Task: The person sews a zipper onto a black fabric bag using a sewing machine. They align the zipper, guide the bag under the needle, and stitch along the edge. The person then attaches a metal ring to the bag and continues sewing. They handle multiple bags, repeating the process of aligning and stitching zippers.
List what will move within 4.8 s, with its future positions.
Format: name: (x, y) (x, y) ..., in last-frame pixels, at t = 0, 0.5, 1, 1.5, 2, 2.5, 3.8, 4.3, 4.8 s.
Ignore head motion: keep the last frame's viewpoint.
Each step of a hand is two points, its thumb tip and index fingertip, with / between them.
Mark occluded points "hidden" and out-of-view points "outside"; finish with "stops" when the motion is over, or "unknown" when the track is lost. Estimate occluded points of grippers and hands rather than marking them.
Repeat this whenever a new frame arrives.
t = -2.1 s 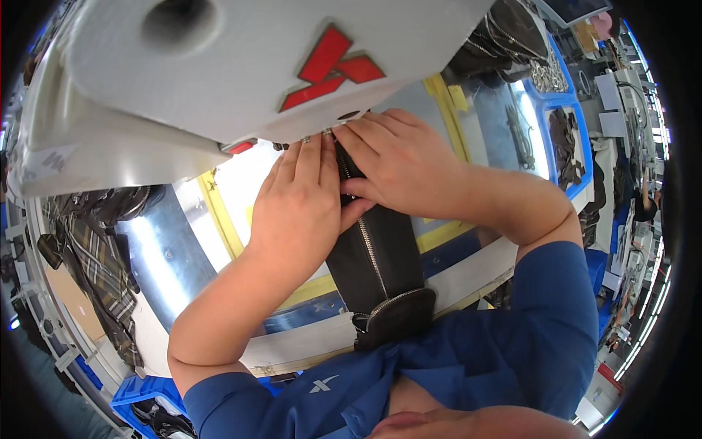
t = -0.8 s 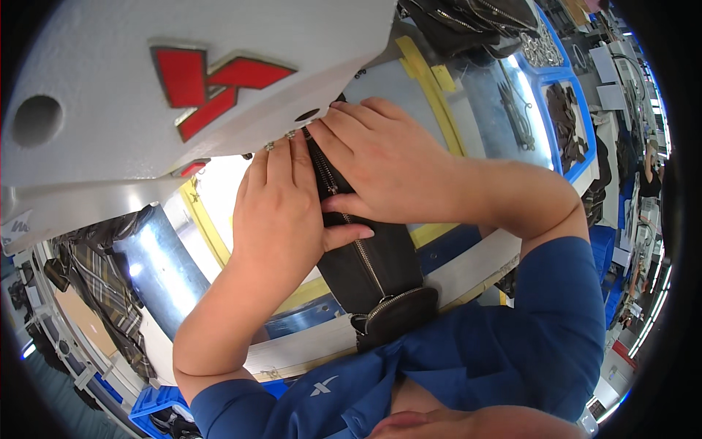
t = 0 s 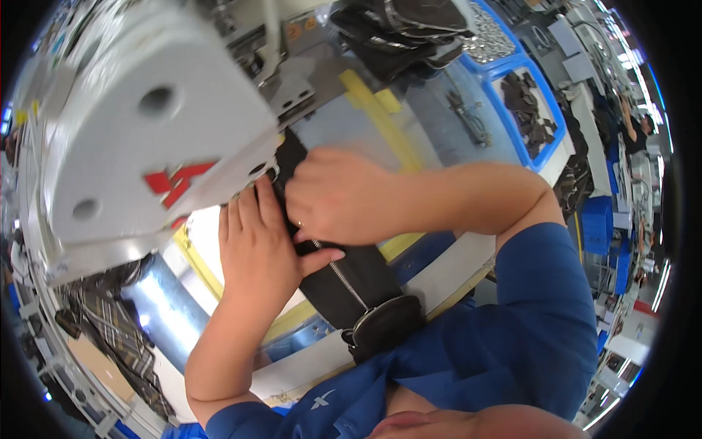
black zippered bag body: (327, 257) (322, 253) (381, 275) stops
gray-lined zippered end pocket: (422, 13) (422, 13) (364, 219) (309, 250) (314, 263) (308, 265) (321, 267) stops
left hand: (326, 255)/(259, 176) (318, 273)/(254, 176) (332, 266)/(236, 180) (265, 226)/(253, 211) (266, 239)/(258, 235) (266, 232)/(256, 229) (283, 241)/(276, 232) stops
right hand: (312, 238)/(308, 207) (369, 100)/(367, 80) (400, 162)/(397, 143) (315, 212)/(314, 199) (312, 228)/(299, 206) (315, 237)/(301, 207) (311, 231)/(309, 220) stops

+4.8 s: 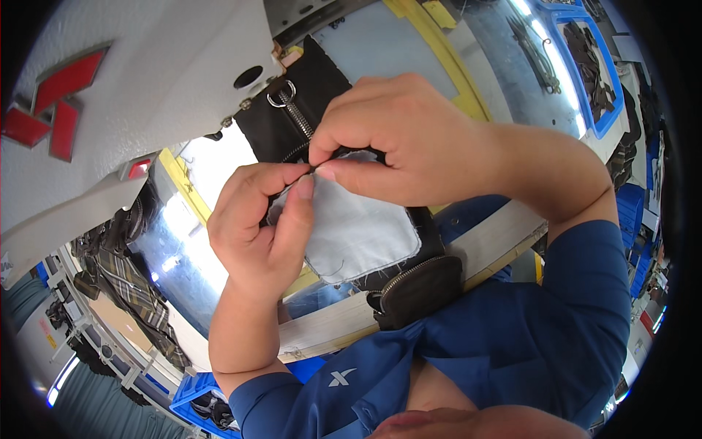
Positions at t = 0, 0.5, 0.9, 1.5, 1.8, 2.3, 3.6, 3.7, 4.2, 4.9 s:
gray-lined zippered end pocket: (351, 217) (353, 220) (352, 220) (337, 174) (316, 149) (301, 151) (318, 134) (319, 132) (320, 130) (316, 135)
left hand: (304, 179)/(296, 168) (308, 181)/(300, 172) (307, 182)/(300, 172) (269, 124)/(262, 128) (254, 111)/(239, 94) (242, 112)/(228, 102) (250, 113)/(242, 89) (252, 112)/(243, 90) (257, 108)/(246, 88) (248, 125)/(238, 106)
right hand: (336, 171)/(332, 158) (339, 174)/(338, 162) (335, 166)/(334, 159) (304, 102)/(313, 94) (296, 76)/(309, 71) (292, 75)/(306, 69) (305, 67)/(319, 54) (305, 67)/(320, 54) (309, 62)/(325, 54) (306, 66)/(323, 55)

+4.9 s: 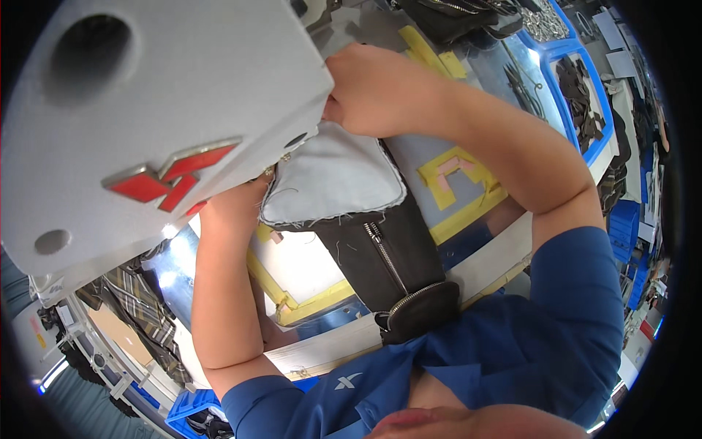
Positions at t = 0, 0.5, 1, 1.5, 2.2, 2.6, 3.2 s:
black zippered bag body: (371, 228) (371, 228) (367, 237) (353, 247) (353, 244) (353, 245) (374, 236)
gray-lined zippered end pocket: (331, 173) (347, 172) (348, 173) (332, 172) (331, 167) (327, 165) (340, 160)
left hand: (268, 160)/(260, 141) (348, 248)/(309, 209) (340, 231)/(335, 163) (332, 237)/(318, 181) (331, 236)/(317, 185) (330, 239)/(317, 187) (356, 233)/(354, 177)
right hand: (325, 111)/(340, 100) (334, 106)/(339, 98) (326, 104)/(339, 97) (321, 113)/(330, 107) (322, 108)/(337, 96) (321, 110)/(330, 98) (342, 104)/(347, 96)

